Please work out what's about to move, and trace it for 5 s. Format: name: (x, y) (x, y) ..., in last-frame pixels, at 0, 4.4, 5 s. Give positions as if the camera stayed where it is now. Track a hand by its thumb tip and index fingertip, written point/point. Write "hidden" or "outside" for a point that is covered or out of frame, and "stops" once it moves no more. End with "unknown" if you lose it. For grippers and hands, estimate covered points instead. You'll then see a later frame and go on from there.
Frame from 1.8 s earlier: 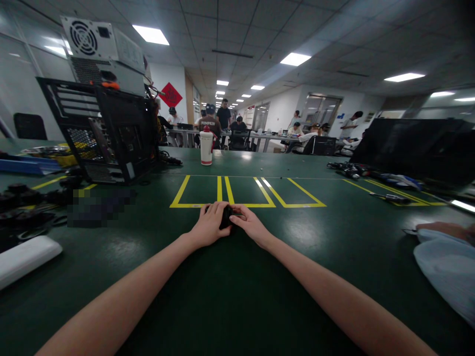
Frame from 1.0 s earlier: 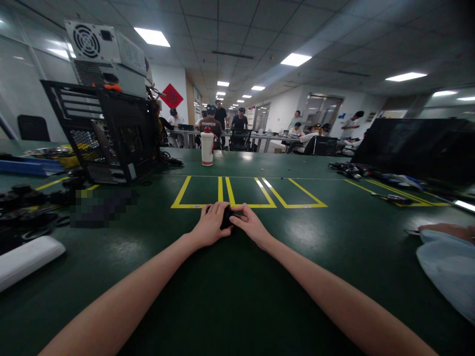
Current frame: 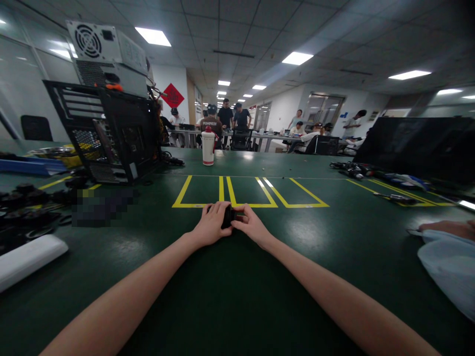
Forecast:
black computer mouse: (228, 218) (153, 276) (228, 214)
left hand: (231, 227)/(233, 205) (169, 275)/(176, 254) (231, 221)/(233, 208)
right hand: (233, 222)/(233, 210) (251, 282)/(241, 273) (232, 212)/(231, 209)

